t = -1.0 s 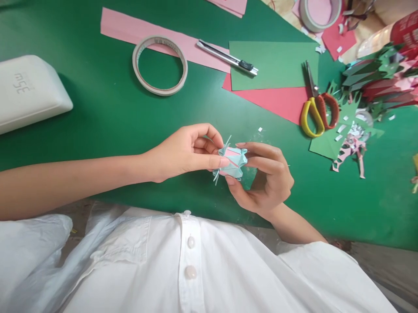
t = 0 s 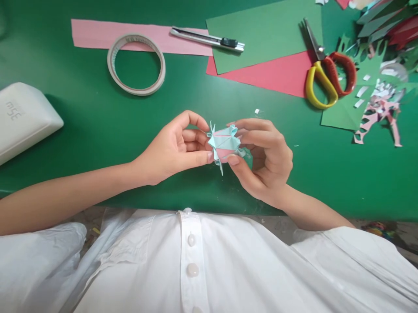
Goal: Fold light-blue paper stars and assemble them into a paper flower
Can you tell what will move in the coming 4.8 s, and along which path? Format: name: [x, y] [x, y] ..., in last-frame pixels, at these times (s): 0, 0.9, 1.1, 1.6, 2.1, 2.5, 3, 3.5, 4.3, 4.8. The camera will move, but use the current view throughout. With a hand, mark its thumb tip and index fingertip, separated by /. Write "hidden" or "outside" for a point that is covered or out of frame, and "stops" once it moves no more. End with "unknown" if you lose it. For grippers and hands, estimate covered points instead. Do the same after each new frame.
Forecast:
light-blue and pink paper flower: [225, 145] [225, 142] [226, 143] [228, 140] [226, 141] [226, 140] [226, 141] [223, 145] [223, 156] [224, 148]
left hand: [225, 158]/[204, 133] [227, 139]/[203, 132] [225, 142]/[201, 131] [227, 144]/[211, 139] [227, 146]/[211, 145] [223, 144]/[212, 141] [225, 144]/[214, 141] [227, 146]/[208, 142] [226, 143]/[211, 143] [226, 156]/[207, 137]
right hand: [227, 153]/[233, 144] [230, 155]/[231, 137] [228, 155]/[229, 138] [229, 150]/[225, 139] [229, 151]/[223, 139] [230, 148]/[225, 139] [229, 150]/[226, 139] [227, 154]/[222, 143] [220, 168]/[223, 140] [215, 164]/[223, 135]

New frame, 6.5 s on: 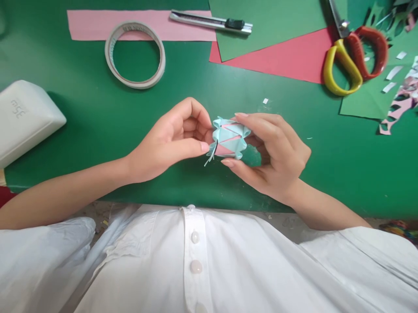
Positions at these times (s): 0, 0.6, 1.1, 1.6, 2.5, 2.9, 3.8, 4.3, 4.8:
light-blue and pink paper flower: [229, 139] [231, 137] [225, 140] [221, 142] [233, 136] [226, 137] [219, 140] [231, 132] [225, 136]
left hand: [227, 143]/[207, 133] [230, 152]/[212, 148] [230, 151]/[206, 149] [229, 148]/[203, 148] [232, 146]/[215, 141] [229, 142]/[207, 143] [233, 147]/[205, 144] [227, 143]/[212, 142] [230, 144]/[208, 144]
right hand: [221, 156]/[230, 120] [222, 154]/[229, 113] [218, 161]/[221, 116] [213, 163]/[220, 119] [229, 155]/[233, 123] [223, 154]/[226, 125] [220, 157]/[219, 128] [225, 158]/[232, 110] [220, 153]/[227, 114]

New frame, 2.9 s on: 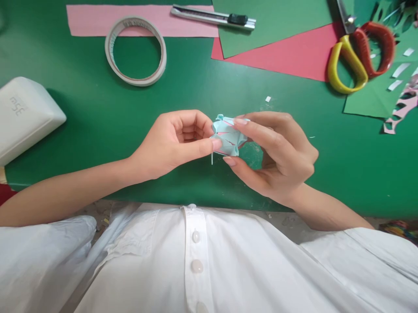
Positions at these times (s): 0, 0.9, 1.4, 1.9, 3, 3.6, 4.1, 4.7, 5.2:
light-blue and pink paper flower: [228, 136] [221, 138] [233, 130] [227, 134] [236, 133] [235, 132] [235, 133] [226, 139] [225, 140]
left hand: [231, 140]/[209, 141] [236, 145]/[207, 143] [230, 142]/[214, 141] [233, 142]/[210, 142] [237, 141]/[218, 138] [238, 148]/[214, 139] [234, 145]/[212, 143] [234, 147]/[209, 147] [233, 149]/[208, 147]
right hand: [225, 153]/[229, 123] [222, 156]/[222, 126] [227, 157]/[235, 107] [221, 151]/[230, 112] [225, 153]/[233, 110] [226, 154]/[232, 113] [230, 157]/[249, 101] [218, 164]/[230, 127] [216, 167]/[232, 126]

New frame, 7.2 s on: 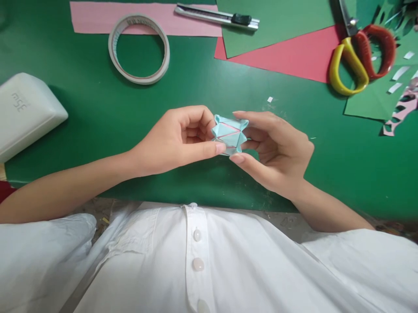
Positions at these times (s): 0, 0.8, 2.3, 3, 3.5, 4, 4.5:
light-blue and pink paper flower: [230, 135] [237, 135] [238, 149] [243, 147] [242, 146] [241, 146] [235, 144]
left hand: [234, 149]/[209, 142] [233, 151]/[219, 139] [233, 167]/[252, 144] [232, 168]/[250, 156] [235, 164]/[241, 155] [236, 162]/[238, 156] [228, 169]/[244, 141]
right hand: [227, 157]/[233, 117] [236, 152]/[241, 110] [254, 150]/[240, 146] [247, 150]/[235, 142] [243, 150]/[234, 144] [239, 149]/[231, 142] [247, 148]/[235, 141]

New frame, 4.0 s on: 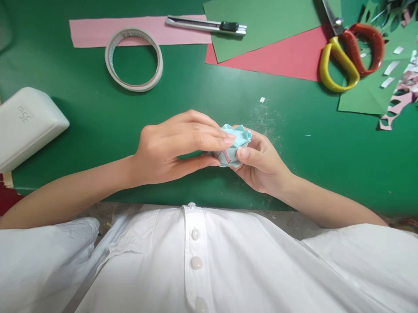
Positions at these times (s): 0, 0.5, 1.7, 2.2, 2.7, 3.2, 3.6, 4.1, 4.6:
light-blue and pink paper flower: [233, 146] [227, 145] [220, 142] [220, 144] [220, 140] [220, 139] [207, 114] stops
left hand: [228, 161]/[231, 156] [222, 169]/[233, 141] [221, 158]/[214, 130] [221, 172]/[237, 124] [222, 163]/[231, 123] [225, 162]/[228, 124] [211, 139]/[215, 97] [203, 133]/[218, 96] [164, 96]/[171, 58]
right hand: [231, 149]/[225, 142] [237, 148]/[229, 141] [212, 158]/[226, 136] [216, 152]/[215, 147] [218, 154]/[222, 142] [226, 142]/[234, 152] [232, 142]/[243, 120] [228, 143]/[231, 141] [232, 140]/[236, 139]

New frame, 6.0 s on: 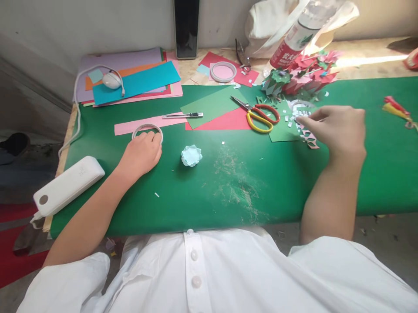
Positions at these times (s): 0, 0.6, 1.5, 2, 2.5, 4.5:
green paper sheet with cut-out holes: [285, 124] [286, 123] [294, 117] [311, 95] [352, 72] hidden
right hand: [295, 120]/[304, 124] [296, 124]/[297, 127] [305, 114]/[305, 111] [327, 98]/[326, 97] [379, 82]/[366, 87] unknown

